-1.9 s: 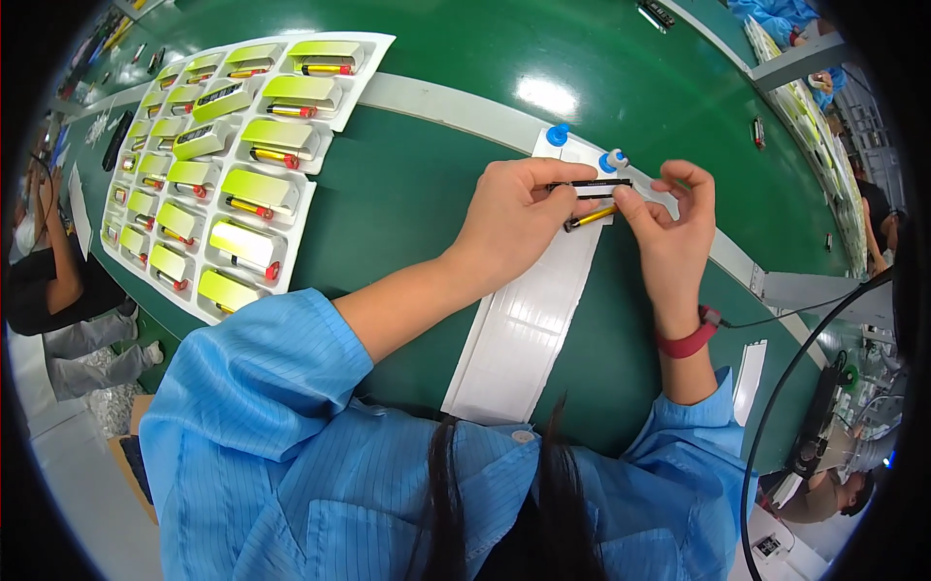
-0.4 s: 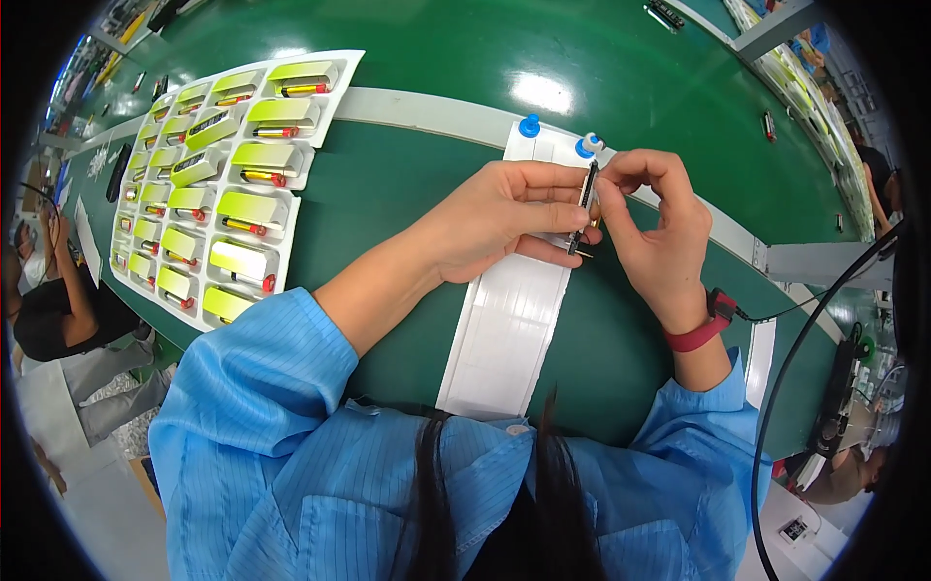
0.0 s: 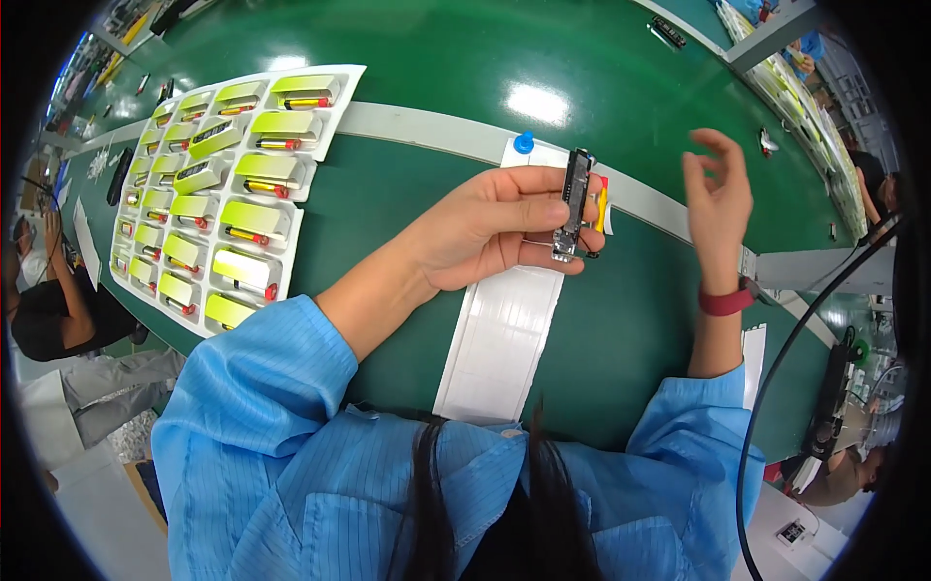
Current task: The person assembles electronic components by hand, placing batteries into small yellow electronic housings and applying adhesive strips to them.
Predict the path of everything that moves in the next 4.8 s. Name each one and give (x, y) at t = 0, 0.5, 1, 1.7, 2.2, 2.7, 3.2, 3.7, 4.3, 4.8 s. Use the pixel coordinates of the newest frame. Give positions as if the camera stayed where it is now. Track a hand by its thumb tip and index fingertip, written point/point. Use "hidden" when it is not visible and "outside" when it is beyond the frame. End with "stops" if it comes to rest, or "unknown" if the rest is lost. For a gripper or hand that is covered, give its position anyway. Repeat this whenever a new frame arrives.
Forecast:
black circuit board with battery: (580, 205) (583, 221) (577, 226) (568, 221) (558, 227) (684, 143) (725, 194) stops
yellow housing with board and battery: hidden hidden hidden hidden hidden (131, 183) (131, 183) (131, 183) (211, 110) (485, 162)
left hand: (563, 197)/(600, 184) (556, 214)/(584, 192) (570, 240)/(583, 196) (575, 257)/(585, 205) (586, 272)/(595, 244) (597, 240)/(590, 189) (562, 362)/(563, 345) (138, 173)/(138, 166) (212, 101)/(232, 99) (486, 145)/(503, 153)
right hand: (684, 152)/(694, 131) (630, 206)/(607, 164) (584, 217)/(609, 189) (584, 201)/(611, 192) (594, 206)/(595, 177) (712, 127)/(711, 118) (618, 173)/(617, 162) (597, 184)/(597, 180) (594, 180)/(591, 174) (550, 186)/(541, 154)

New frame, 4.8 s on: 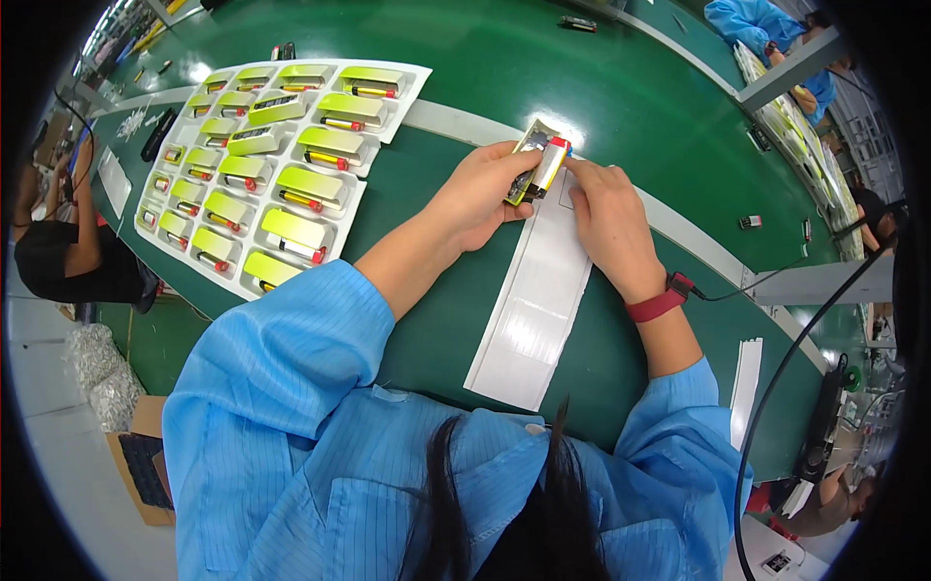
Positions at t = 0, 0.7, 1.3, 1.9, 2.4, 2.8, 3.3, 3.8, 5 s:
yellow housing with board and battery: (535, 164) (561, 171) (583, 174) (583, 184) (583, 186) (585, 190) (586, 185) (580, 174) (581, 184)
white adhesive strip: hidden hidden (653, 165) (620, 181) (610, 182) (611, 187) (612, 182) (602, 178) (589, 169)
left hand: (538, 150)/(550, 159) (561, 162)/(573, 171) (587, 174)/(592, 173) (588, 190)/(585, 173) (587, 194)/(585, 179) (586, 200)/(585, 184) (590, 198)/(589, 175) (597, 207)/(584, 161) (584, 176)/(599, 181)
right hand: (583, 194)/(578, 166) (587, 172)/(586, 139) (664, 190)/(694, 160) (615, 210)/(620, 175) (610, 204)/(614, 177) (606, 206)/(614, 179) (604, 203)/(618, 178) (613, 192)/(612, 184) (627, 198)/(633, 176)

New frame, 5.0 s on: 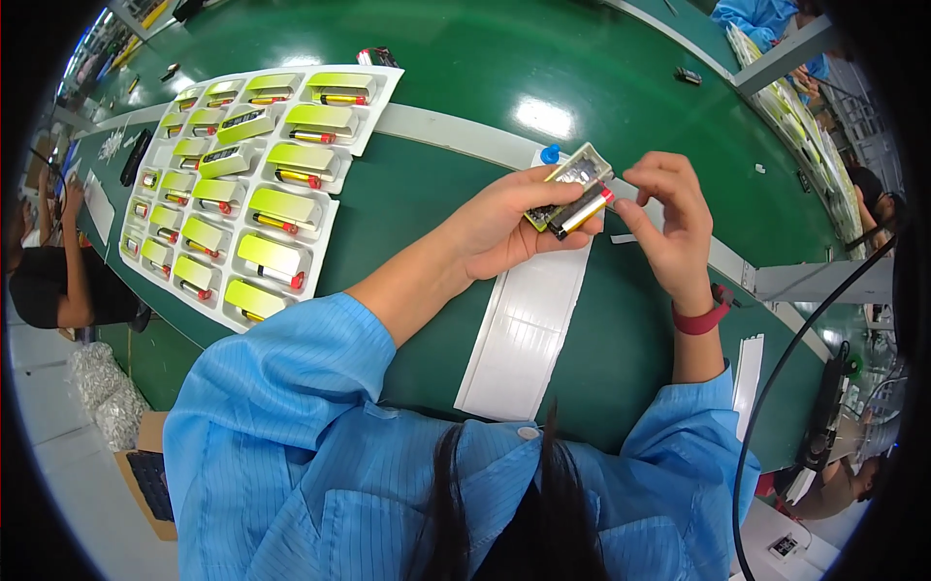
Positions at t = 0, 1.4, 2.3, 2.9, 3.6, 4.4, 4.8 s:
yellow housing with board and battery: (572, 193) (562, 239) (603, 237) (669, 151) (736, 188) stops
black circuit board with battery: (377, 58) (377, 58) (377, 58) (377, 58) (460, 78) (593, 135) (586, 193)
white adhesive strip: hidden hidden hidden hidden hidden (661, 120) (611, 143)
left hand: (575, 182)/(592, 185) (588, 184)/(596, 236) (601, 227)/(600, 239) (613, 230)/(603, 164) (524, 91)/(540, 85) (551, 129)/(562, 107) (563, 176)/(578, 174)
right hand: (623, 203)/(629, 180) (616, 231)/(603, 207) (615, 208)/(611, 186) (696, 155)/(695, 140) (630, 194)/(629, 180) (624, 169)/(679, 115) (601, 192)/(636, 127)

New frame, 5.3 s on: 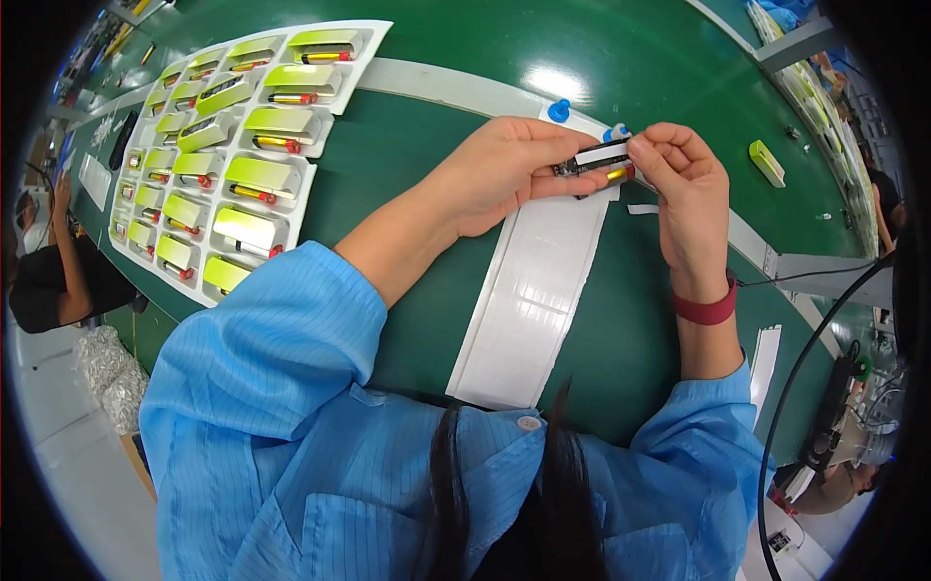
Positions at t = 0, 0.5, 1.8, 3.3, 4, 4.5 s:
black circuit board with battery: (596, 161) (605, 159) (606, 179) (620, 173) (640, 162) (633, 206)
left hand: (579, 139)/(598, 151) (585, 156)/(599, 156) (610, 164)/(626, 170) (605, 168)/(620, 157) (621, 200)/(630, 171) (598, 212)/(624, 194)
right hand: (635, 143)/(641, 131) (628, 154)/(642, 142) (636, 157)/(656, 142) (635, 167)/(651, 137) (630, 176)/(658, 148) (795, 337)/(810, 329)

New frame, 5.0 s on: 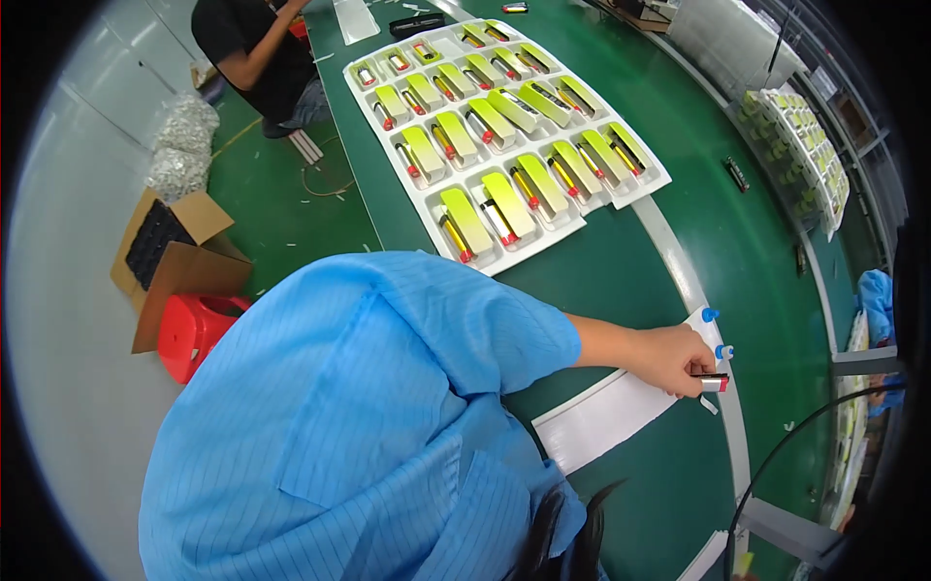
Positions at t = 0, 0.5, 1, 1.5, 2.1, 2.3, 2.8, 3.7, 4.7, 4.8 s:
yellow housing with board and battery: hidden (556, 102) (477, 56) (472, 54) (472, 54) hidden hidden hidden hidden hidden
black circuit board with battery: (710, 382) (693, 394) (687, 366) (680, 337) (697, 347) (718, 351) (708, 345) (701, 336) (718, 330) (717, 330)
left hand: (693, 391)/(701, 389) (660, 394)/(675, 387) (672, 387)/(691, 376) (668, 349)/(679, 341) (664, 283)/(681, 259) (504, 56)/(511, 55) (450, 46)/(450, 43) (441, 50)/(435, 46) (712, 333)/(724, 320) (711, 333)/(724, 320)
right hand: (735, 568)/(744, 565) (576, 120)/(592, 112) (483, 63)/(497, 61) (768, 299)/(767, 291) (705, 356)/(711, 340) (724, 359)/(731, 347) (717, 355)/(724, 343) (705, 348)/(716, 336) (717, 347)/(732, 334) (713, 349)/(730, 335)

